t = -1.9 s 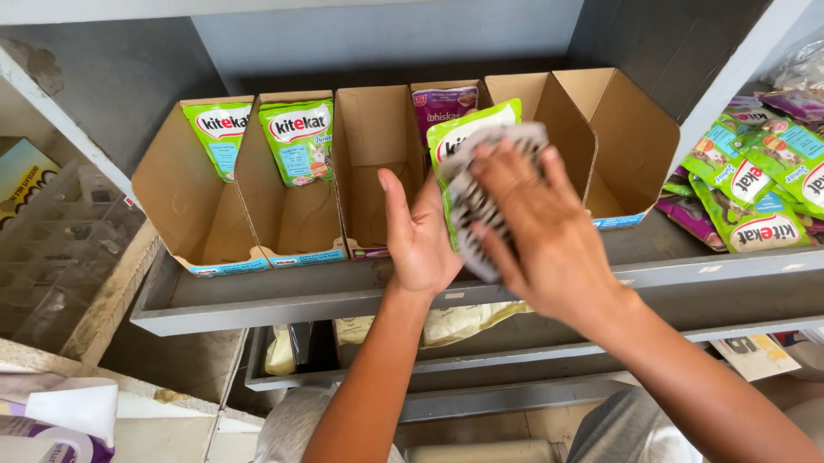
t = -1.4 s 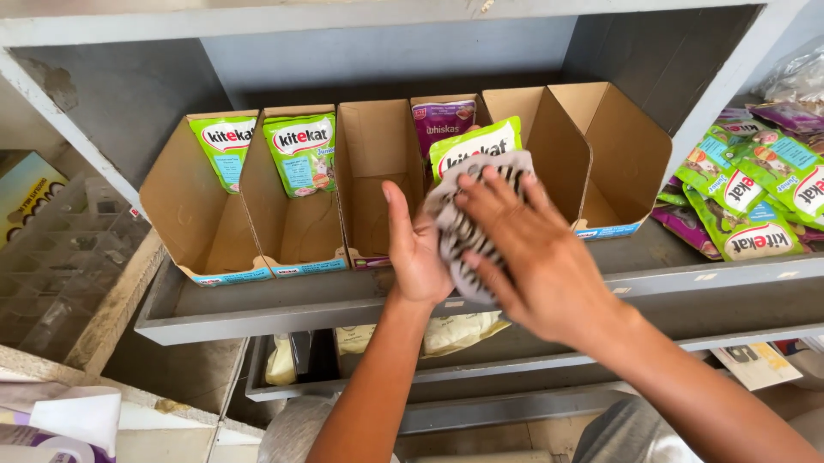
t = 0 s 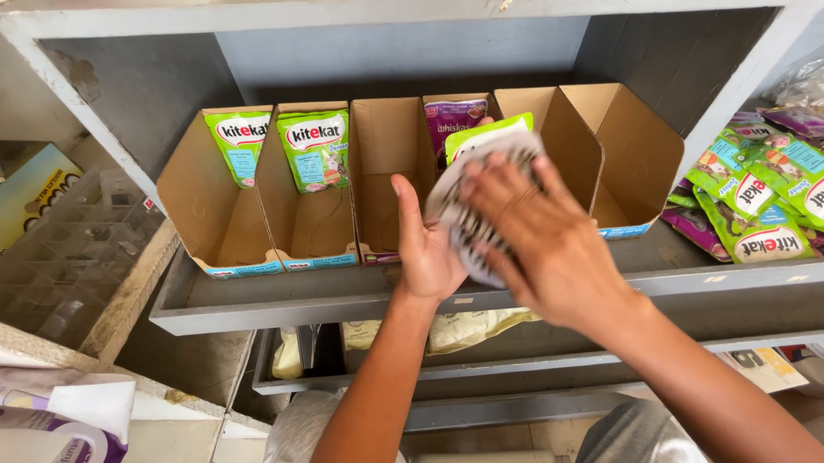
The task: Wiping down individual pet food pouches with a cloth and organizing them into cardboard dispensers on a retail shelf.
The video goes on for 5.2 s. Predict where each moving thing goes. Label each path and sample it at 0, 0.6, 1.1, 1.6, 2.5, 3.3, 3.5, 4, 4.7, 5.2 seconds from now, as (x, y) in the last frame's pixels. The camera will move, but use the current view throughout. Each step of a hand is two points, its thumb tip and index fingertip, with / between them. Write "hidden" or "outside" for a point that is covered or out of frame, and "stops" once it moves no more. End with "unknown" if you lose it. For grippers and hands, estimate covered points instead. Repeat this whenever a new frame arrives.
green Kitekat pouch: (494, 177) (472, 178) (480, 179) (491, 182) (472, 174) (493, 177) (497, 186) (473, 175) (490, 180) (484, 176)
zebra-striped cloth: (487, 206) (512, 213) (499, 224) (492, 216) (494, 239) (505, 210) (502, 198) (499, 202) (501, 214) (512, 210)
left hand: (397, 188)/(485, 169) (437, 182)/(476, 162) (446, 174)/(473, 117) (403, 174)/(491, 126) (407, 177)/(457, 156) (399, 178)/(492, 167) (403, 179)/(503, 148) (400, 178)/(480, 158) (419, 177)/(497, 178) (404, 181)/(480, 165)
right hand: (480, 249)/(469, 186) (490, 244)/(496, 181) (486, 255)/(481, 188) (470, 270)/(454, 207) (479, 276)/(472, 216) (488, 261)/(475, 197) (489, 247)/(476, 187) (491, 237)/(485, 180) (481, 269)/(467, 205) (490, 260)/(474, 202)

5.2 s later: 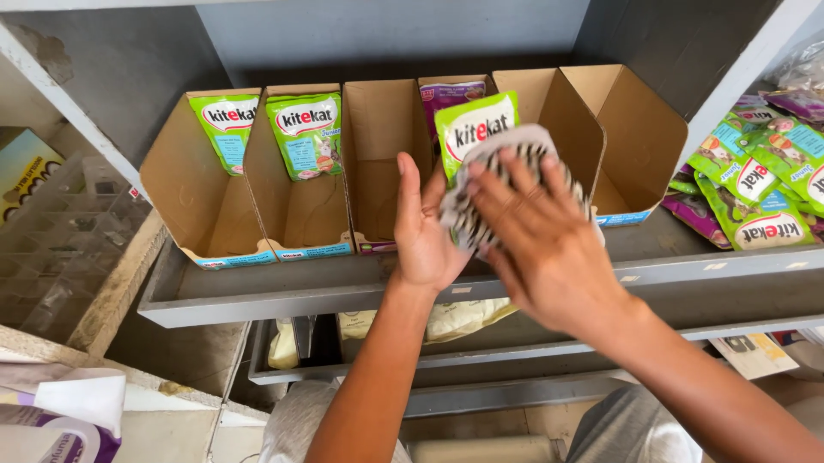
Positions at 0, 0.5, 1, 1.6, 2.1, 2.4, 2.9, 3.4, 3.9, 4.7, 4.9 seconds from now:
green Kitekat pouch: (483, 159) (487, 165) (465, 162) (470, 168) (456, 160) (450, 154) (436, 155) (441, 156) stops
zebra-striped cloth: (512, 195) (496, 190) (487, 226) (505, 200) (495, 236) (493, 236) (508, 216) (505, 225) (505, 232) (497, 238) (522, 213)
left hand: (399, 165)/(479, 147) (396, 164)/(483, 147) (430, 156)/(497, 126) (431, 157)/(500, 130) (410, 153)/(481, 114) (403, 155)/(466, 108) (385, 153)/(449, 101) (394, 153)/(457, 102) (388, 155)/(446, 102) (396, 155)/(456, 100) (397, 156)/(462, 102)
right hand: (489, 247)/(473, 187) (492, 236)/(475, 172) (482, 266)/(466, 206) (496, 234)/(488, 167) (474, 295)/(453, 240) (474, 295)/(456, 236) (485, 265)/(483, 203) (501, 263)/(492, 207) (497, 274)/(488, 212) (492, 281)/(473, 216) (506, 252)/(501, 191)

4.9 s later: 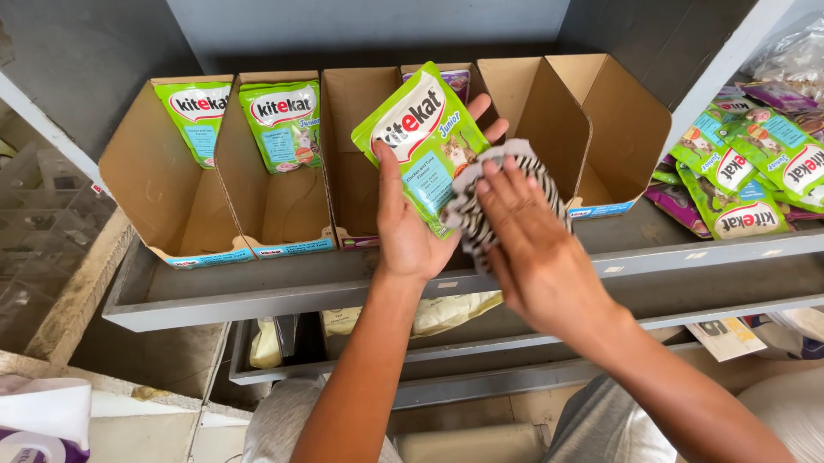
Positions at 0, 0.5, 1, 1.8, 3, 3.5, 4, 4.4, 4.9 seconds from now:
green Kitekat pouch: (426, 145) (420, 143) (426, 146) (427, 147) (476, 162) (497, 171) (488, 165) (478, 151) (489, 167)
zebra-striped cloth: (506, 205) (497, 209) (491, 223) (516, 203) (501, 188) (489, 195) (504, 175) (476, 203) (500, 176)
left hand: (377, 146)/(443, 90) (367, 147)/(434, 90) (372, 145)/(442, 95) (382, 142)/(454, 96) (386, 151)/(487, 125) (403, 160)/(494, 138) (389, 164)/(492, 149) (376, 153)/(484, 102) (396, 159)/(500, 141)
right hand: (490, 244)/(484, 181) (491, 251)/(473, 187) (482, 267)/(463, 206) (498, 244)/(481, 185) (498, 230)/(481, 165) (452, 243)/(445, 176) (477, 204)/(487, 129) (440, 250)/(438, 185) (484, 188)/(489, 117)

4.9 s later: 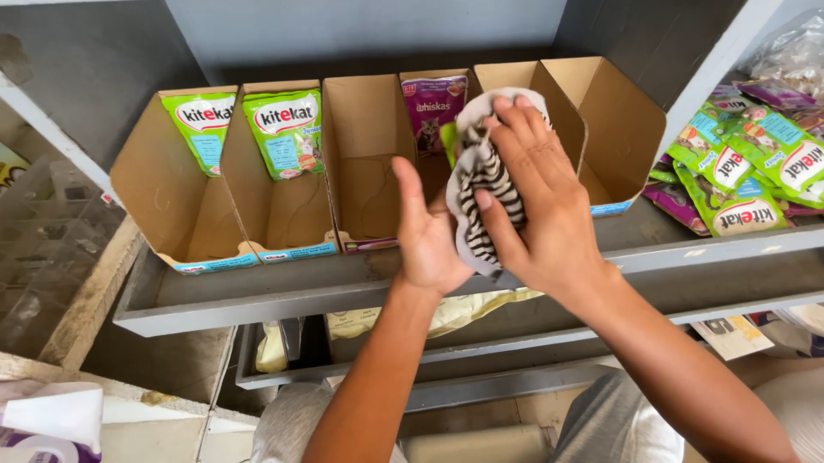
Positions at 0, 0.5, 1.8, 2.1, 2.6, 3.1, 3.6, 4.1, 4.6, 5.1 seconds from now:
green Kitekat pouch: (489, 174) (486, 170) (498, 165) (509, 150) (479, 169) (489, 170) (489, 171) (493, 165) (487, 164) (487, 176)
zebra-striped cloth: (500, 183) (480, 207) (508, 187) (533, 217) (625, 181) (508, 183) (503, 175) (482, 204) (484, 204) (512, 180)
left hand: (398, 166)/(499, 148) (393, 168)/(502, 142) (411, 175)/(508, 160) (454, 164)/(489, 104) (450, 163)/(498, 132) (382, 176)/(486, 143) (380, 176)/(485, 146) (399, 169)/(478, 135) (396, 171)/(480, 139) (384, 164)/(493, 112)
right hand: (484, 195)/(488, 125) (449, 247)/(447, 178) (497, 183)/(513, 108) (510, 213)/(515, 213) (662, 161)/(701, 136) (477, 214)/(492, 143) (476, 205)/(488, 134) (457, 243)/(452, 173) (457, 242)/(467, 166) (487, 201)/(502, 136)

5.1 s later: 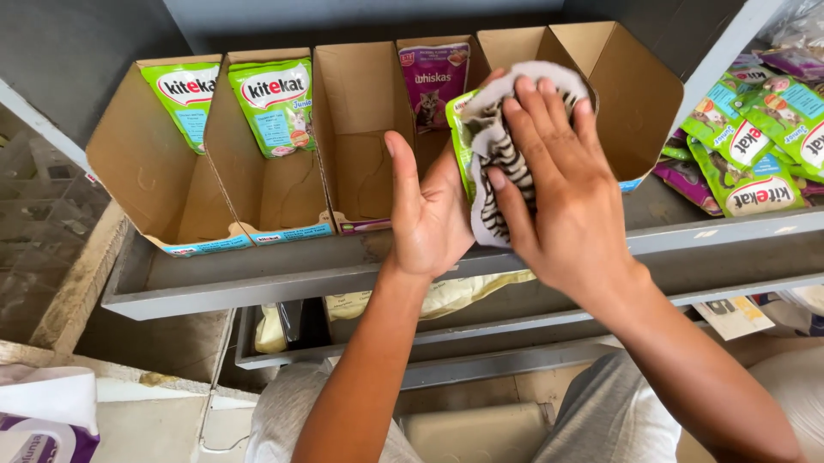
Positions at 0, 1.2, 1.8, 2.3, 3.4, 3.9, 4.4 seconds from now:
green Kitekat pouch: (494, 149) (512, 150) (492, 137) (484, 136) (482, 132) (478, 133) (473, 129)
zebra-striped cloth: (523, 152) (517, 164) (493, 185) (489, 220) (498, 187) (507, 180) (486, 219)
left hand: (385, 137)/(501, 79) (395, 142)/(510, 124) (377, 139)/(487, 111) (384, 131)/(486, 80) (378, 138)/(482, 97) (373, 135)/(482, 89) (359, 135)/(489, 99)
right hand: (495, 175)/(513, 103) (484, 203)/(493, 121) (473, 222)/(478, 149) (468, 261)/(472, 185) (471, 232)/(481, 157) (486, 212)/(491, 138) (473, 255)/(467, 180)

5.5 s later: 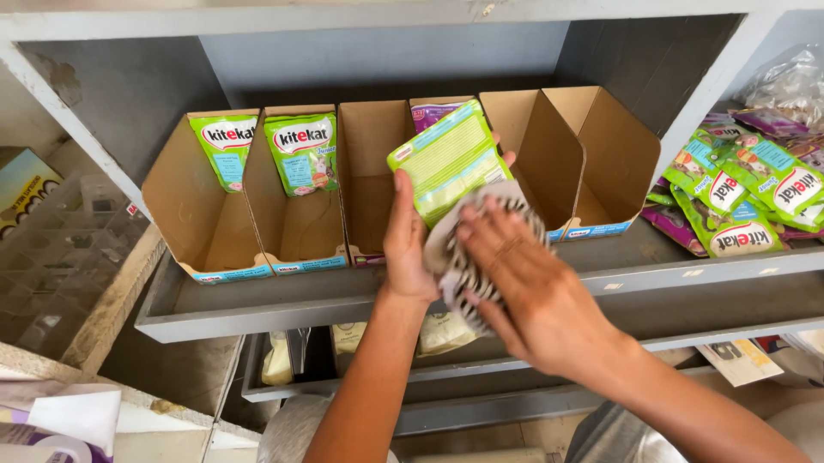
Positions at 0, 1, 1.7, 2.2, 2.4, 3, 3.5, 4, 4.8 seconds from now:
green Kitekat pouch: (456, 170) (459, 173) (431, 170) (428, 167) (435, 170) (440, 171) (437, 175) (504, 191) (488, 187)
zebra-striped cloth: (484, 252) (486, 229) (488, 231) (488, 238) (478, 263) (484, 251) (511, 221) (514, 210) (489, 222)
left hand: (401, 173)/(470, 132) (415, 168)/(497, 145) (379, 166)/(452, 126) (373, 165)/(442, 124) (379, 169)/(442, 126) (385, 168)/(449, 126) (388, 166)/(453, 127) (416, 181)/(511, 175) (395, 182)/(496, 180)
right hand: (467, 297)/(463, 227) (480, 266)/(465, 201) (473, 267)/(469, 201) (475, 274)/(468, 211) (465, 310)/(448, 245) (471, 297)/(458, 232) (504, 245)/(498, 186) (494, 239)/(495, 177) (462, 272)/(454, 212)

